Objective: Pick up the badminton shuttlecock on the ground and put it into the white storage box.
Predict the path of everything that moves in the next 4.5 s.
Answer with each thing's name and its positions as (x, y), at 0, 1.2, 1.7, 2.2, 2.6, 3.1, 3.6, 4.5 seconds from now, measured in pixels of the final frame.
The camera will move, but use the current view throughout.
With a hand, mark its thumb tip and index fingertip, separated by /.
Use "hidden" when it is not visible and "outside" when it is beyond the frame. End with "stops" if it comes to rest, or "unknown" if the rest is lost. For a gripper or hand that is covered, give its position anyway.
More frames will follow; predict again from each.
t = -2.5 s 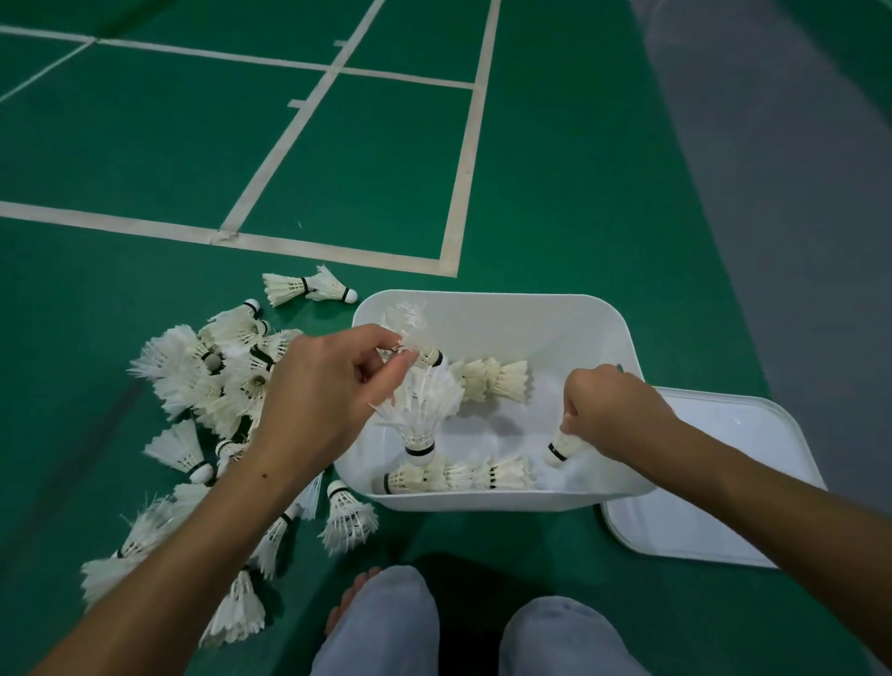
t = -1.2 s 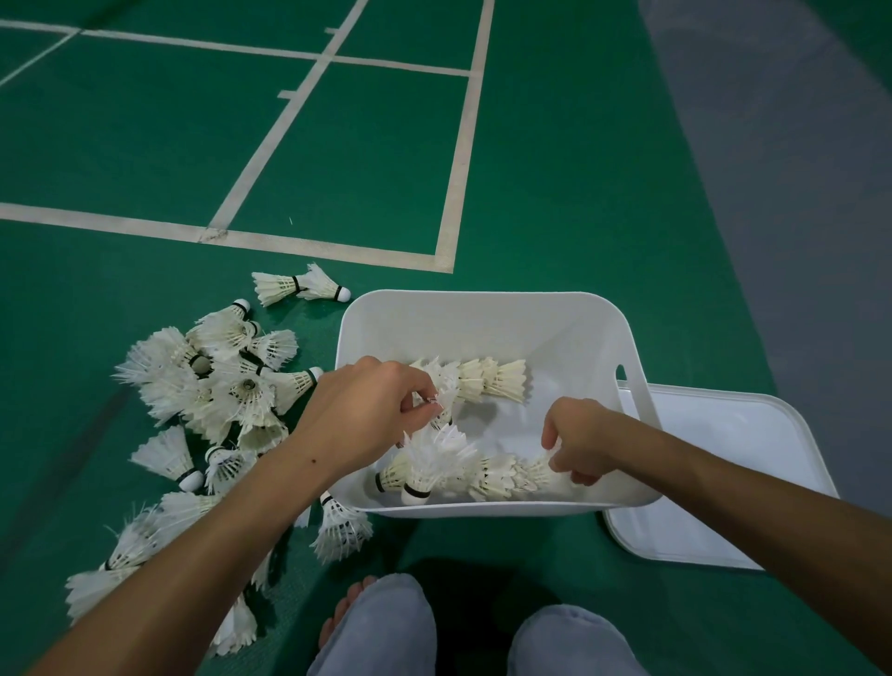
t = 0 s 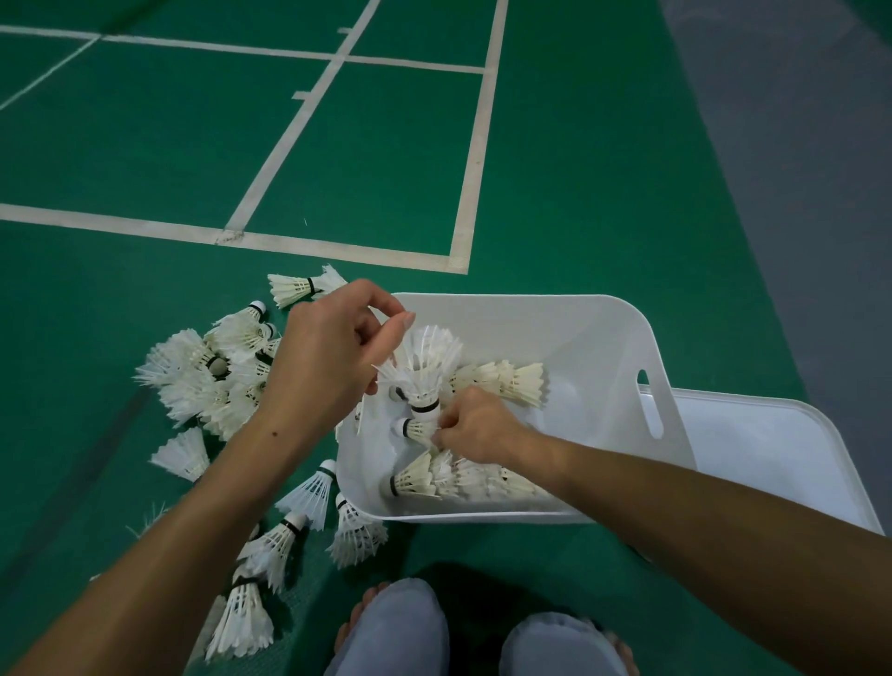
white feather shuttlecock: (422, 368) (471, 389) (464, 425) (457, 431) (461, 433) (445, 435) stops
white feather shuttlecock: (305, 389) (305, 389) (305, 389) (305, 389) (305, 389) (305, 389) (297, 386) (265, 329)
left hand: (406, 311)/(396, 316) (439, 340)/(431, 359) (410, 430)/(425, 412) (412, 418)/(439, 408) (446, 397)/(455, 389) (260, 433)/(256, 433) (290, 438)/(265, 402) (201, 363)/(174, 387)
right hand: (438, 438)/(439, 442) (481, 394)/(488, 394) (480, 421)/(478, 430) (480, 436)/(461, 426) (488, 418)/(484, 419) (349, 359)/(346, 363) (297, 359)/(291, 368) (266, 321)/(271, 315)

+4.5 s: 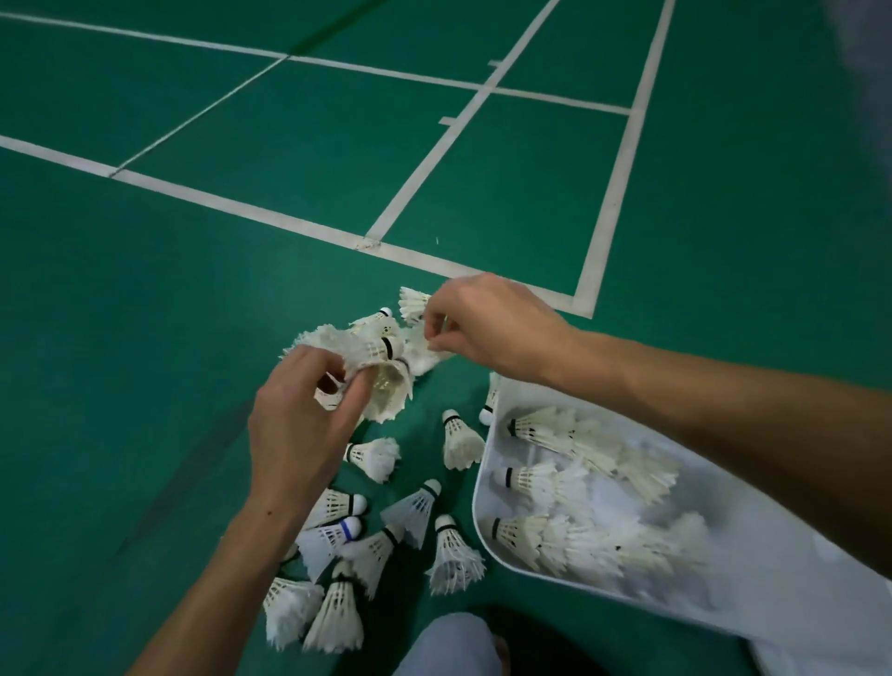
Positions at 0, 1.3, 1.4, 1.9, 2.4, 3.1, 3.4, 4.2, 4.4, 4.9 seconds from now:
white feather shuttlecock: (422, 348) (601, 498) (597, 498) (623, 511) (623, 511) (623, 511) (623, 511) (623, 511) (623, 511) hidden
white feather shuttlecock: (360, 348) (580, 422) (590, 424) (604, 460) (655, 487) (625, 493) (625, 490) (641, 504) stops
white feather shuttlecock: (383, 389) (567, 463) (571, 462) (557, 490) (542, 482) (563, 504) (572, 501) (659, 477) (703, 495) (665, 508)
left hand: (368, 371)/(345, 390) (579, 439)/(550, 443) (587, 441)/(558, 442) (581, 465)/(583, 466) (568, 455)/(574, 453) (579, 481)/(567, 479) (585, 475)/(577, 476) (654, 428)/(632, 451) (604, 465)/(597, 448) (562, 487)/(588, 465)
right hand: (430, 343)/(435, 337) (620, 504)/(612, 494) (609, 502)/(604, 495) (643, 477)/(620, 425) (672, 483)/(677, 472) (635, 495)/(641, 496) (627, 501)/(636, 504) (679, 492)/(692, 490) (727, 491)/(751, 505) (688, 516)/(684, 512)

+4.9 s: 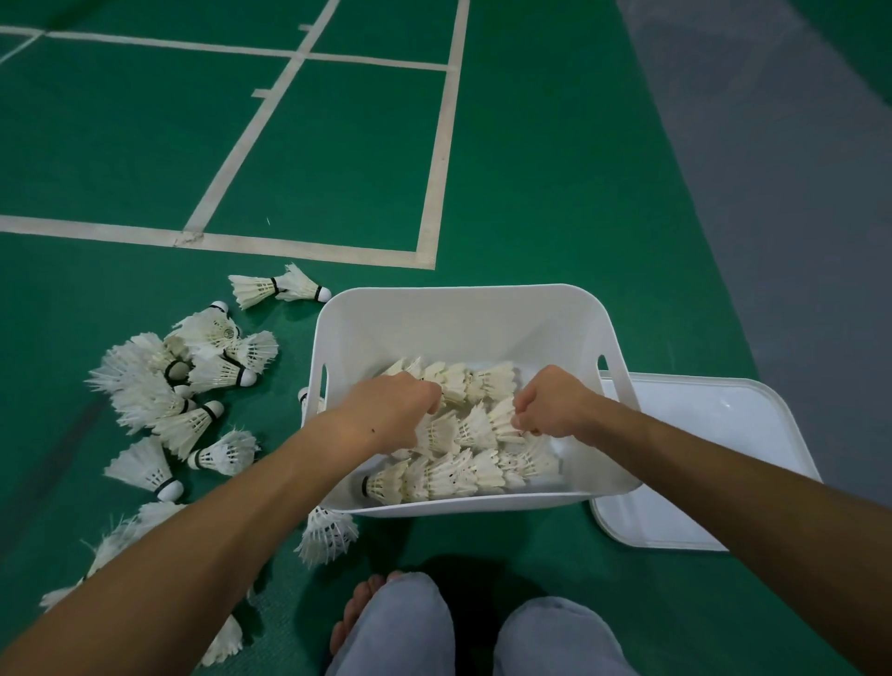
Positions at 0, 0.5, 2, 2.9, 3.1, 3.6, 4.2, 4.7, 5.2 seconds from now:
white feather shuttlecock: hidden hidden (310, 422) (279, 336) (371, 309) (519, 389) (534, 388) (519, 409) (507, 419)
white plastic shuttlecock with green band: hidden hidden (218, 471) (188, 421) (237, 408) (395, 418) (427, 399) (424, 407) (441, 380)
white feather shuttlecock: (226, 453) (226, 453) (209, 450) (210, 397) (252, 375) (384, 384) hidden hidden (423, 362)
left hand: (410, 429)/(432, 403) (426, 409)/(432, 384) (249, 480)/(222, 438) (257, 426)/(221, 364) (300, 417)/(270, 338) (412, 429)/(408, 352) (439, 412)/(436, 350) (434, 418)/(435, 357) (457, 390)/(438, 326)
right hand: (517, 421)/(518, 419) (515, 421)/(519, 415) (319, 421)/(294, 413) (270, 314)/(242, 331) (370, 297)/(358, 310) (570, 377)/(539, 389) (556, 384)/(561, 394) (524, 397)/(533, 404) (506, 389)/(518, 403)

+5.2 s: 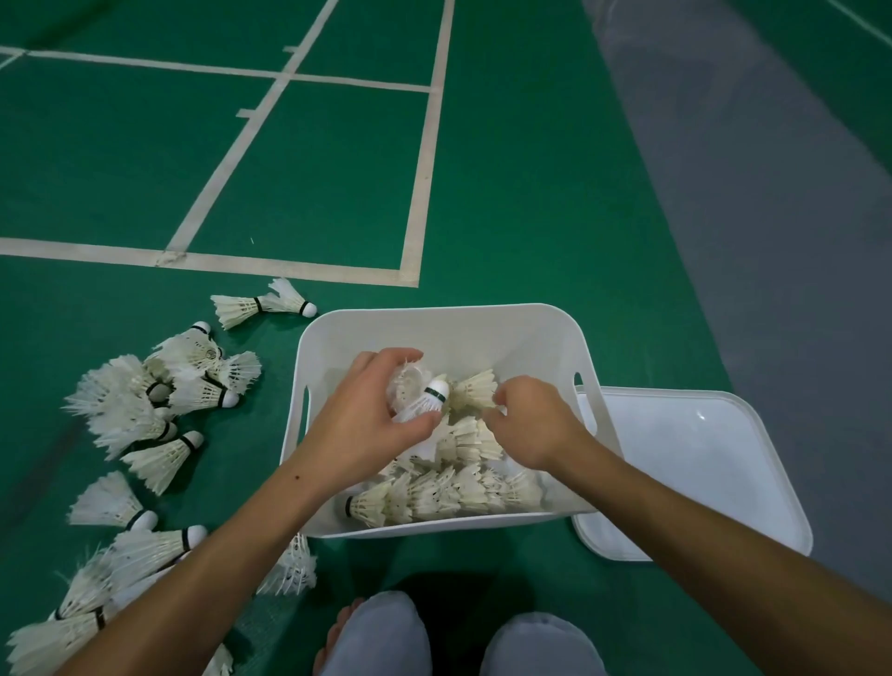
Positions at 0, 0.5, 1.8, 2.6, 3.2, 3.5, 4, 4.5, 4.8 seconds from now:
white feather shuttlecock: (491, 436) hidden hidden hidden hidden hidden (479, 452) stops
white plastic shuttlecock with green band: (424, 401) (433, 374) (369, 412) hidden hidden hidden hidden hidden hidden
white feather shuttlecock: (407, 382) (401, 356) (348, 344) (389, 394) (388, 408) (390, 404) (383, 420) stops
white feather shuttlecock: (211, 576) (211, 576) (211, 576) (211, 576) (211, 576) (211, 576) (211, 576) (211, 576) (226, 552)
white feather shuttlecock: (198, 659) (198, 659) (198, 659) (198, 659) (198, 659) (198, 659) (198, 659) (211, 602) (218, 571)
left hand: (441, 410)/(422, 346) (453, 382)/(419, 330) (375, 359)/(330, 321) (398, 438)/(379, 360) (392, 450)/(388, 382) (387, 416)/(389, 375) (179, 582)/(174, 585) (238, 575)/(181, 553) (245, 557)/(195, 550)
right hand: (489, 407)/(502, 420) (463, 390)/(446, 388) (375, 417)/(381, 409) (402, 389)/(402, 385) (405, 432)/(398, 424) (415, 409)/(410, 399) (262, 556)/(227, 556) (262, 626)/(281, 534) (279, 605)/(282, 547)

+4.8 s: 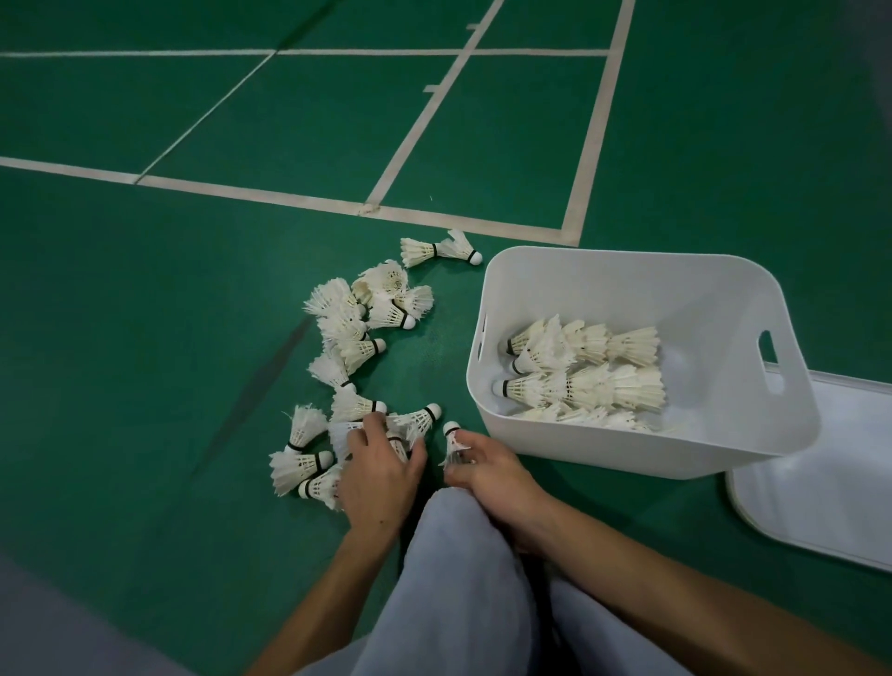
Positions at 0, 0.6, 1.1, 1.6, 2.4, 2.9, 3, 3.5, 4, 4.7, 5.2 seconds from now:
white feather shuttlecock: (456, 446) (428, 379) (608, 336) (573, 345) hidden hidden hidden hidden hidden hidden hidden
white feather shuttlecock: (414, 424) (364, 366) (535, 266) (576, 265) (613, 302) (633, 298) (618, 309) (603, 327) hidden hidden hidden
white feather shuttlecock: (394, 447) (348, 400) (489, 305) (535, 301) (548, 321) (553, 356) (552, 359) (550, 357) (575, 320) (636, 328) (603, 349)
left hand: (421, 438)/(385, 424) (377, 385)/(321, 355) (515, 303)/(496, 254) (555, 297)/(547, 252) (562, 334)/(578, 273) (559, 362)/(560, 325) (559, 364)/(565, 330) (559, 361)/(562, 333) (593, 332)/(593, 305) (573, 343)/(581, 310) (572, 349)/(577, 314)
right hand: (448, 474)/(450, 437) (429, 393)/(421, 367) (619, 331)/(623, 309) (583, 348)/(571, 330) (596, 343)/(591, 297) (619, 312)/(627, 316) (616, 316)/(622, 320) (584, 352)/(602, 363) (607, 333)/(600, 345) (655, 321)/(660, 330) (610, 355)/(612, 360)

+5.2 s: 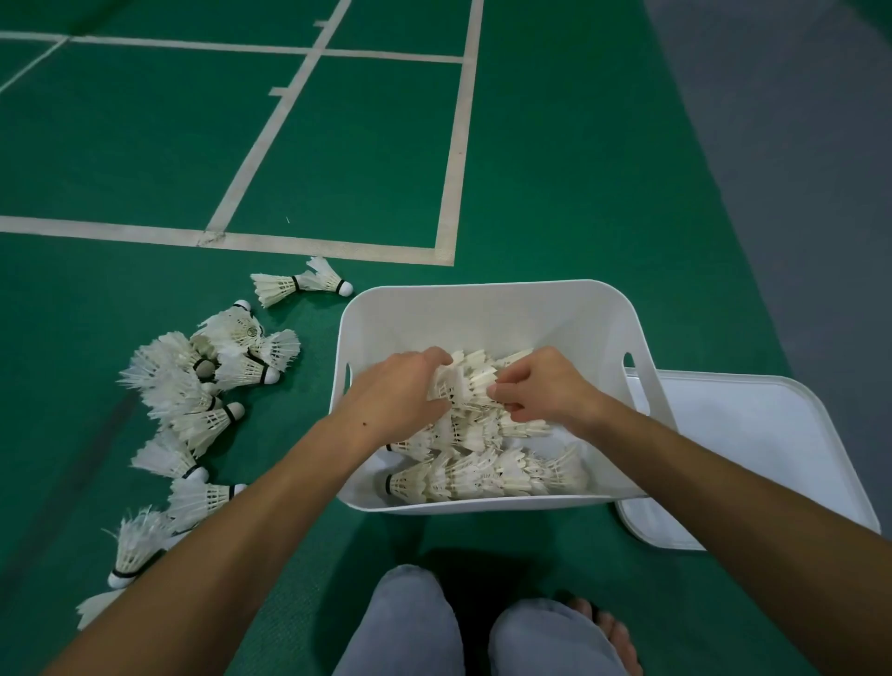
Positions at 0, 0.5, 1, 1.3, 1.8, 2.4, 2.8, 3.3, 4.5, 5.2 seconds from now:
white plastic shuttlecock with blue band: hidden (177, 560) (177, 560) (178, 562) (187, 547) (198, 443) (519, 377) (516, 375) (509, 382) hidden
white feather shuttlecock: hidden hidden (176, 634) (165, 631) (155, 640) (131, 549) (342, 415) (446, 401) (549, 361) (521, 380)
white feather shuttlecock: (110, 621) (110, 621) (110, 621) (99, 618) (104, 611) (99, 509) (316, 389) (421, 381) hidden (447, 397)
left hand: (450, 395)/(451, 353) (353, 414)/(351, 409) (147, 613)/(107, 602) (206, 624)/(118, 600) (157, 620)/(146, 615) (112, 518)/(106, 528) (324, 393)/(321, 393) (449, 370)/(444, 365) (455, 365)/(433, 378) (447, 367)/(451, 347)
right hand: (490, 394)/(492, 398) (438, 377)/(428, 374) (214, 554)/(203, 550) (229, 561)/(203, 538) (239, 539)/(196, 532) (218, 466)/(238, 455) (529, 361)/(534, 370) (530, 367)/(531, 383) (550, 374)/(558, 371) (528, 382)/(535, 380)

